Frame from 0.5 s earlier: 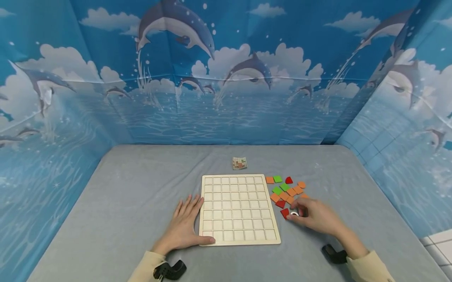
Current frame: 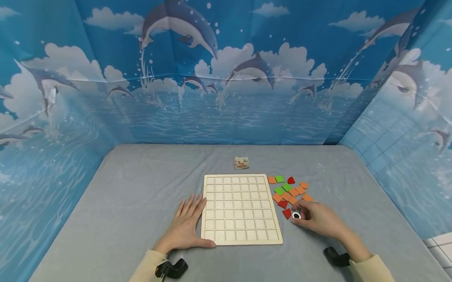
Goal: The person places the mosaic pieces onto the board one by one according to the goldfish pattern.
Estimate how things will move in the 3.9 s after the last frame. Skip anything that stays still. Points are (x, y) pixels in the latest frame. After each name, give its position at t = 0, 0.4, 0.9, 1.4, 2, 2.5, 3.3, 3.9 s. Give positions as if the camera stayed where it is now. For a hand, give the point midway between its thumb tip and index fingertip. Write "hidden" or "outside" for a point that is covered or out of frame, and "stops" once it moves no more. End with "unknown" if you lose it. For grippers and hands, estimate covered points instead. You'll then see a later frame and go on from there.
orange octagonal mosaic piece: (304, 185) (304, 185) (304, 185) (304, 185) (303, 185) (304, 185) (306, 187) (280, 186)
right hand: (297, 216) (300, 217) (304, 203) (313, 185) (311, 186) (312, 187) (311, 188) (284, 186)

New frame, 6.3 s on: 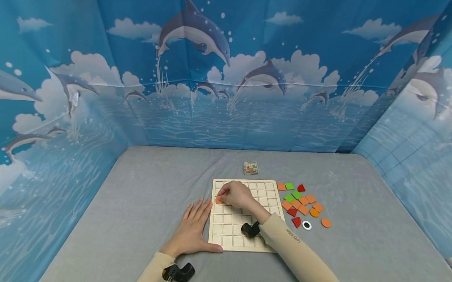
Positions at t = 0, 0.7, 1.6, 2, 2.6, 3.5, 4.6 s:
right hand: (225, 198) (225, 198) (225, 199) (227, 199) (249, 200) (303, 207) (328, 224)

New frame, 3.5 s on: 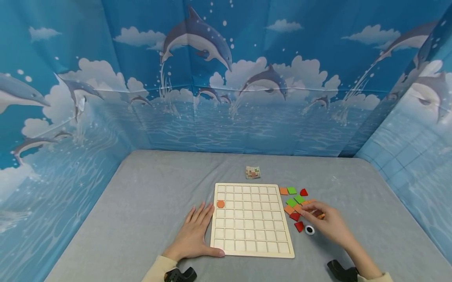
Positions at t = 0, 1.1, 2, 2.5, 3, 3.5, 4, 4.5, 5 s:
orange octagonal mosaic piece: hidden (329, 229) (329, 229) (328, 229) (311, 225) (288, 220) (264, 217) (241, 218) (226, 222)
right hand: (306, 211) (331, 228) (333, 230) (332, 228) (314, 224) (292, 222) (270, 220) (247, 220) (233, 223)

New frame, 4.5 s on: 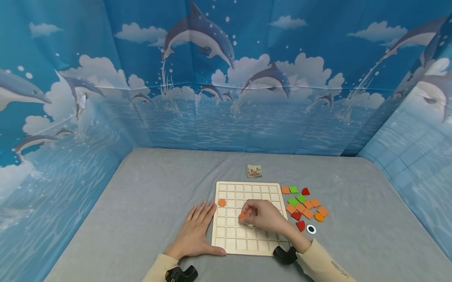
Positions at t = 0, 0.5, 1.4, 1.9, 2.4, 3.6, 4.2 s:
orange octagonal mosaic piece: (243, 217) (227, 221) (221, 221) stops
right hand: (249, 219) (234, 222) (228, 220) (227, 220) (228, 220) (252, 215) (301, 212)

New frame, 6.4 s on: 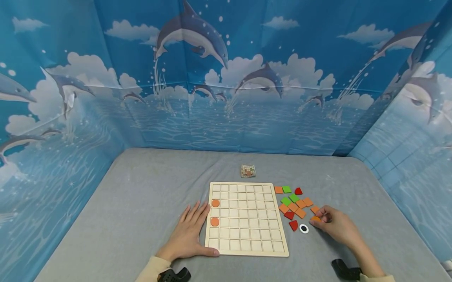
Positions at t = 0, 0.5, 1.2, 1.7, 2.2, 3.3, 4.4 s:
yellow-orange octagonal mosaic piece: (316, 219) (313, 219) (278, 219) (255, 224) (235, 228) (225, 232) (225, 229)
right hand: (321, 221) (317, 220) (284, 219) (262, 224) (242, 229) (232, 231) (232, 227)

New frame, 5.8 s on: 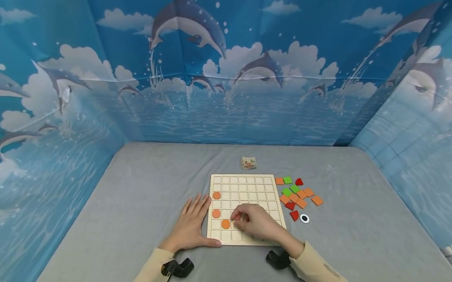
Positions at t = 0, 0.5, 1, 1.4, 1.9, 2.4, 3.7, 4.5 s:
red fan-shaped mosaic piece: (299, 182) (299, 182) (300, 181) (300, 181) (301, 181) (302, 182) (304, 182) (272, 183)
right hand: (241, 221) (269, 201) (295, 184) (302, 182) (306, 183) (309, 185) (312, 186) (279, 185)

